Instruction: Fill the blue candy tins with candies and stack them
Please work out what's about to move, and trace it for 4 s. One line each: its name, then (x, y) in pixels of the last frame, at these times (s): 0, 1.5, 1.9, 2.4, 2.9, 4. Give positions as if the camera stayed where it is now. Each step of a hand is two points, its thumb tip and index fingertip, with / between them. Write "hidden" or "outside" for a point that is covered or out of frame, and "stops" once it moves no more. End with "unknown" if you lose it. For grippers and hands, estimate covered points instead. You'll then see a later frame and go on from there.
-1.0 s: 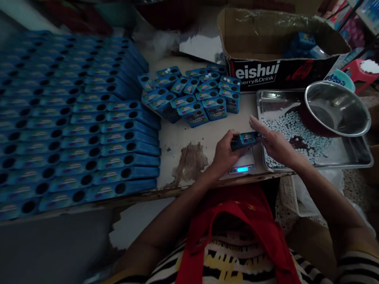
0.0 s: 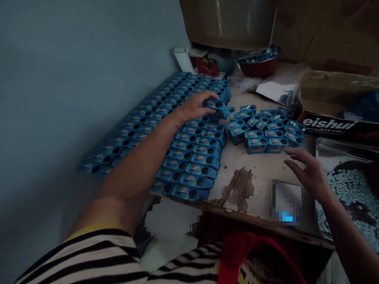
blue candy tin: (216, 108) (218, 123) stops
blue candy tin: (232, 114) (296, 197) (300, 204) stops
handful of pale blue candies: hidden hidden hidden hidden (336, 189) (336, 207)
left hand: (216, 111)/(217, 98) (222, 154)/(232, 147) (235, 208)/(243, 203) (241, 204)/(257, 205) (254, 206)/(266, 205) (290, 209)/(279, 185)
right hand: (286, 161)/(284, 153) (307, 195)/(304, 198) (322, 201)/(326, 185) (331, 198)/(348, 181) (331, 182)/(332, 183) (334, 200)/(329, 197)

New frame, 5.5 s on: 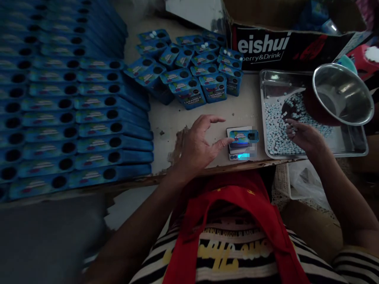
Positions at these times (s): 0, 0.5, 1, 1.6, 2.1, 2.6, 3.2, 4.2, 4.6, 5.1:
blue candy tin: (244, 137) (243, 137) (215, 96) (112, 50) (110, 52) stops
blue candy tin: (153, 78) (153, 78) (153, 78) (153, 78) (151, 73) (198, 88) (241, 136) stops
blue candy tin: (139, 69) (139, 69) (139, 69) (139, 69) hidden hidden (156, 75) (224, 99) (234, 107) (233, 107)
handful of pale blue candies: (291, 130) (283, 127) (278, 121) (277, 119) (279, 112) (278, 111) (278, 114) (277, 110) (275, 117) hidden
left hand: (231, 138)/(224, 121) (237, 144)/(238, 122) (213, 106)/(218, 90) (123, 52)/(129, 48) (159, 86)/(162, 78) (199, 88)/(188, 86) (173, 81)/(166, 73) (221, 101)/(213, 82) (231, 109)/(234, 94) (236, 148)/(228, 126)
right hand: (287, 121)/(290, 120) (278, 122)/(276, 120) (278, 113)/(277, 115) (274, 110)/(271, 113) (279, 102)/(275, 104) (275, 104)/(278, 100) (273, 104)/(275, 105) (272, 105)/(275, 99) (267, 106)/(270, 106) (260, 125)/(263, 119)

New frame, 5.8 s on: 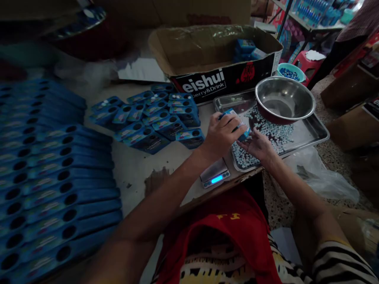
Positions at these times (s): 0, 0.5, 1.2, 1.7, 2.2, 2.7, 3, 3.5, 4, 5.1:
blue candy tin: (238, 125) (209, 145) (203, 160) (203, 160) (203, 160) (208, 158) (55, 114) (45, 109) (48, 124) (48, 124)
blue candy tin: (190, 138) (190, 138) (190, 138) (190, 138) (190, 138) (190, 138) (190, 138) (190, 138) (195, 137) (207, 160)
handful of pale blue candies: hidden (247, 143) (233, 142) hidden hidden hidden hidden hidden hidden hidden
left hand: (238, 128)/(246, 128) (217, 151)/(205, 141) (169, 184)/(156, 174) (176, 187)/(161, 172) (195, 177)/(177, 162) (217, 162)/(212, 150) (94, 121)/(74, 104) (78, 110)/(68, 103) unknown
right hand: (252, 127)/(249, 130) (244, 138)/(243, 133) (230, 142)/(226, 135) (214, 142)/(219, 142) (195, 146)/(213, 150) (208, 133)/(212, 136) (209, 127)/(213, 130) (195, 125)/(205, 132) (195, 142)/(200, 132) (237, 137)/(240, 137)

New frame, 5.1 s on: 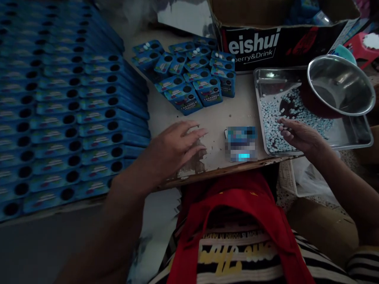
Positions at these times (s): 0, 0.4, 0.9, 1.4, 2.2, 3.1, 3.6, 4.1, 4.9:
blue candy tin: (243, 135) (243, 135) (243, 137) (273, 106) (259, 107) (241, 134) stops
left hand: (202, 144)/(208, 132) (208, 148)/(215, 134) (239, 145)/(237, 131) (272, 113)/(279, 121) (253, 113)/(249, 102) (203, 151)/(182, 128) (212, 151)/(198, 130) unknown
right hand: (276, 120)/(278, 121) (260, 122)/(261, 118) (266, 121)/(267, 116) (279, 104)/(266, 114) (271, 119)/(272, 115) (279, 121)/(281, 119) (276, 118)/(276, 118) (264, 110)/(268, 111) (261, 114)/(269, 114)

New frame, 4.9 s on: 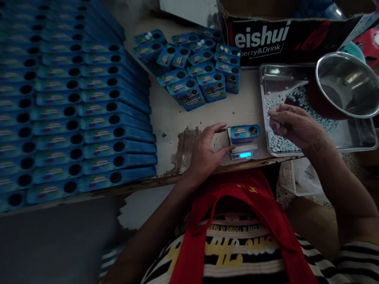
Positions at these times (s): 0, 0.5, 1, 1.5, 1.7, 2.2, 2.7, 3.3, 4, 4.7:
blue candy tin: (245, 133) (245, 132) (259, 128) (245, 132) (246, 138) (247, 138) (247, 138) (244, 137) (254, 136) outside
left hand: (234, 146)/(225, 125) (245, 140)/(239, 129) (248, 125)/(257, 120) (249, 141)/(237, 129) (251, 146)/(238, 130) (228, 142)/(216, 124) (226, 143)/(219, 129) (232, 145)/(226, 133) (253, 143)/(258, 130) outside
right hand: (267, 113)/(275, 114) (275, 119)/(276, 119) (269, 116)/(270, 122) (266, 127)/(264, 123) (267, 125)/(267, 127) (271, 133)/(268, 130) (266, 134)/(269, 135) (253, 138)/(257, 137) (280, 124)/(281, 121) (196, 93)/(201, 99)

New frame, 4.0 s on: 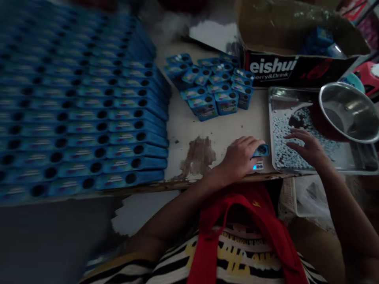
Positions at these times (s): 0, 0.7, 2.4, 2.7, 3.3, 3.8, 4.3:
blue candy tin: (259, 150) (140, 18) hidden hidden hidden hidden hidden
blue candy tin: (204, 107) (204, 108) (252, 145) stops
left hand: (258, 157)/(264, 145) (144, 20)/outside (201, 151)/(204, 142) (216, 151)/(223, 142) (218, 152)/(225, 142) (224, 139)/(225, 142) (244, 153)/(236, 129)
right hand: (284, 141)/(285, 138) (211, 107)/(214, 112) (288, 142)/(290, 141) (293, 139)/(295, 136) (292, 133)/(293, 136) (267, 129)/(270, 131) (265, 134)/(270, 135)

